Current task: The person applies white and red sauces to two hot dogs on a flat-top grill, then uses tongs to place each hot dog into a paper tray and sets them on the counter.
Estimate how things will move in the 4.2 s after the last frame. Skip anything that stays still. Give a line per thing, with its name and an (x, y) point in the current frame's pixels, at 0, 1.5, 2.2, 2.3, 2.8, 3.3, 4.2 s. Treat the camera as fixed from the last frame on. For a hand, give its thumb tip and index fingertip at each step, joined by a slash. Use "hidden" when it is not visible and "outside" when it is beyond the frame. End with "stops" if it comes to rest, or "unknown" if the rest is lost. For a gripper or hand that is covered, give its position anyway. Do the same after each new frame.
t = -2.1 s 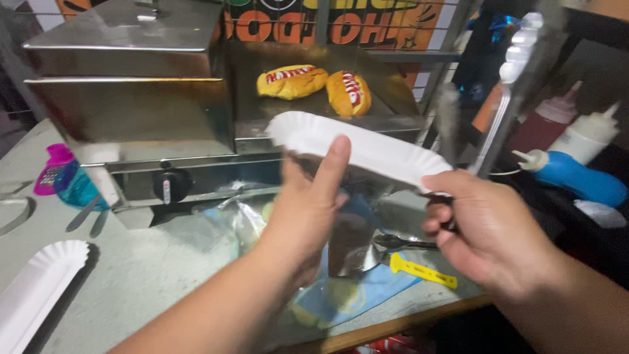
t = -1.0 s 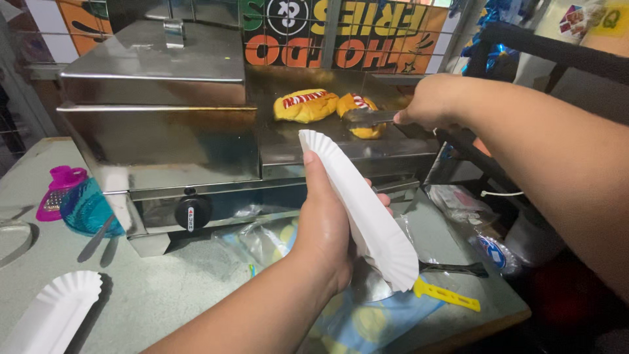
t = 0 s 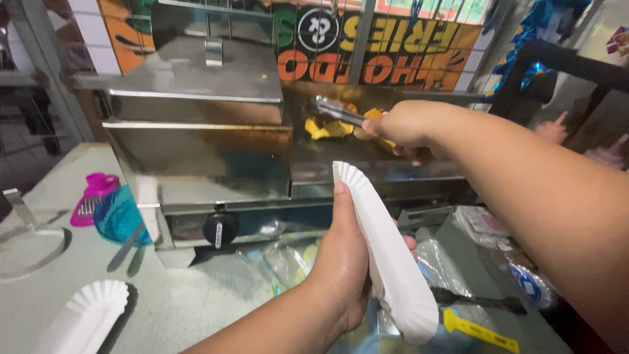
metal tongs: (354, 116) (355, 125) (358, 117) (352, 120) (355, 131) (362, 129) (363, 126)
white fluted paper tray: (387, 251) (377, 208) (376, 208) (376, 206) (377, 204) (380, 183) (371, 166)
left hand: (333, 185)/(396, 222) (326, 151)/(385, 180) (326, 152)/(384, 177) (327, 150)/(385, 176) (326, 151)/(380, 169) (322, 140)/(377, 150) (326, 134)/(369, 138)
right hand: (364, 124)/(388, 146) (368, 127)/(400, 132) (379, 121)/(403, 126) (375, 125)/(404, 131) (375, 138)/(394, 136) (381, 136)/(397, 135) (382, 133)/(401, 130)

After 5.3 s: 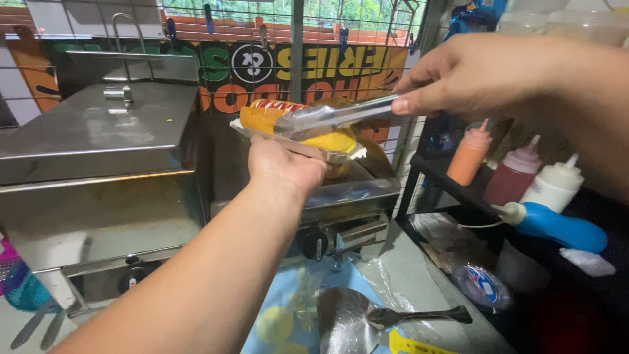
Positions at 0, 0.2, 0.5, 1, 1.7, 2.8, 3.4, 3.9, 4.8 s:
metal tongs: (352, 114) (359, 117) (365, 120) (398, 101) (411, 105) (268, 258) (118, 349) outside outside
hot dog in a bun: (298, 126) (301, 127) (301, 133) (308, 147) (314, 164) outside outside outside outside
white fluted paper tray: (298, 146) (302, 146) (303, 153) (309, 164) (315, 183) outside outside outside outside
left hand: (265, 124)/(295, 102) (265, 132)/(297, 108) (268, 132)/(298, 108) (278, 142)/(303, 119) (282, 152)/(314, 131) outside/(222, 323) outside outside outside
right hand: (403, 112)/(409, 103) (403, 122)/(413, 100) (409, 131)/(428, 109) (443, 123)/(452, 134) (450, 132)/(446, 134) (308, 303)/(296, 323) outside outside outside

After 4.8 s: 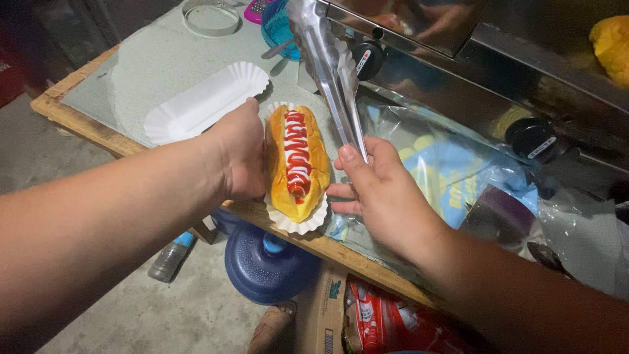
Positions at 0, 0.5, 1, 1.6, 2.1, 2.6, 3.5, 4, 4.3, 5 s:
metal tongs: (336, 93) (341, 97) (339, 92) (400, 104) outside outside outside outside outside outside
hot dog in a bun: (613, 47) (613, 47) (613, 47) (613, 47) (613, 47) (613, 47) outside outside outside outside
white fluted paper tray: (206, 102) (206, 102) (209, 105) (247, 78) (460, 165) outside outside outside outside outside
left hand: (257, 100)/(307, 136) (253, 87)/(267, 141) (207, 91)/(188, 74) (228, 84)/(228, 84) (441, 126)/(467, 160) outside outside outside outside outside
right hand: (349, 151)/(346, 150) (351, 154)/(351, 149) (370, 140)/(355, 155) (445, 149)/(431, 165) outside outside outside outside outside outside

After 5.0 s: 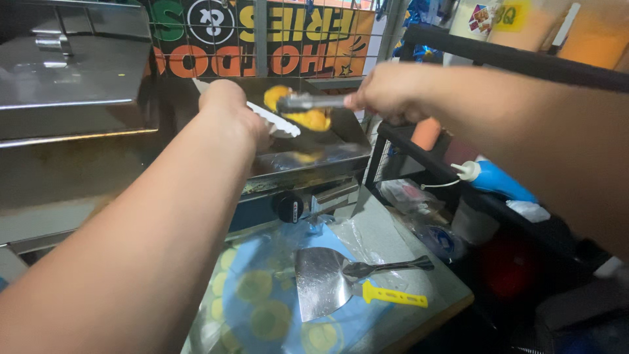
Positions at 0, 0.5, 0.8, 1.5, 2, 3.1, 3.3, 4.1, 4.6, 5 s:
metal tongs: (328, 101) (332, 71) (345, 79) (357, 50) (346, 70) (335, 42) (328, 72) hidden hidden (270, 191)
hot dog in a bun: (298, 108) (297, 78) (311, 83) (317, 79) (321, 83) (287, 91) (263, 87) (241, 164) (267, 191) (285, 267)
white fluted paper tray: (252, 109) (283, 93) (291, 95) (296, 94) (299, 96) (277, 105) (256, 101) (252, 169) (287, 183) (307, 239)
left hand: (222, 92)/(250, 88) (263, 72)/(293, 54) (272, 76)/(298, 58) (278, 79)/(305, 66) (283, 79)/(312, 61) (259, 90)/(286, 72) (237, 84)/(264, 66) (224, 147)/(267, 130) (265, 162)/(307, 147) (281, 213)/(316, 205)
right hand: (348, 102)/(362, 115) (362, 75)/(373, 82) (372, 82)/(394, 93) (386, 56)/(395, 74) (373, 79)/(390, 84) (359, 57)/(369, 81) (349, 90)/(367, 113) (311, 165)/(334, 145) (336, 139)/(321, 141) (322, 220)/(304, 227)

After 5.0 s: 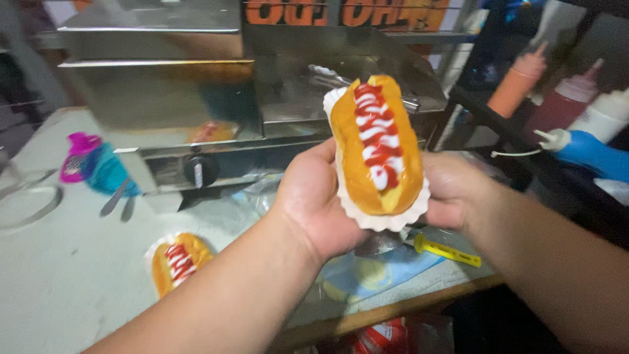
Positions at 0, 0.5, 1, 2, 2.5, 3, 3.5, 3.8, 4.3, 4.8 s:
hot dog in a bun: (182, 265) (182, 265) (182, 265) (182, 265) (182, 265) (182, 265) (182, 265) (175, 316) (108, 330) (82, 336)
hot dog in a bun: (377, 144) (256, 218) (82, 295) outside outside (66, 343) outside outside outside outside
white fluted paper tray: (175, 267) (175, 267) (175, 267) (175, 267) (175, 267) (175, 267) (175, 267) (172, 327) (105, 341) (80, 348)
white fluted paper tray: (376, 157) (257, 233) (80, 314) outside outside (61, 353) outside outside outside outside
left hand: (354, 132)/(390, 125) (235, 190)/(280, 180) (101, 244)/(153, 222) (14, 346)/(64, 333) (73, 306)/(99, 299) (76, 310)/(90, 308) (68, 353)/(81, 344) outside/(79, 339) outside/(63, 339) outside/(34, 347)
right hand: (385, 153)/(366, 160) (315, 190)/(284, 179) (190, 249)/(168, 226) (93, 348)/(84, 338) (131, 341)/(122, 321) (233, 259)/(233, 235) (289, 308)/(294, 292) (282, 320)/(282, 302) (219, 343)/(218, 329) (193, 353)/(196, 341)

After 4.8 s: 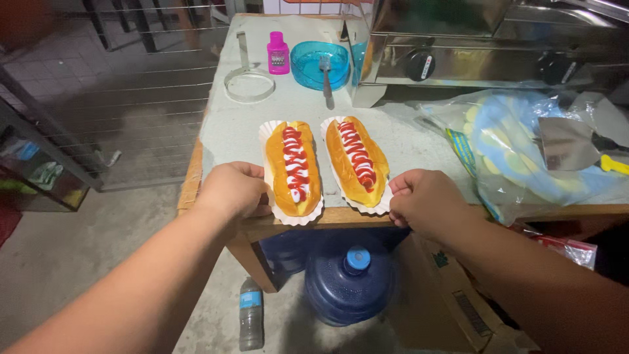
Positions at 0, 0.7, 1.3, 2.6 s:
left hand: (265, 187)/(269, 180) (262, 181)/(267, 174) (260, 181)/(265, 173) (230, 211)/(229, 203)
right hand: (395, 204)/(391, 199) (388, 195)/(384, 190) (384, 195)/(383, 188) (477, 194)/(476, 183)

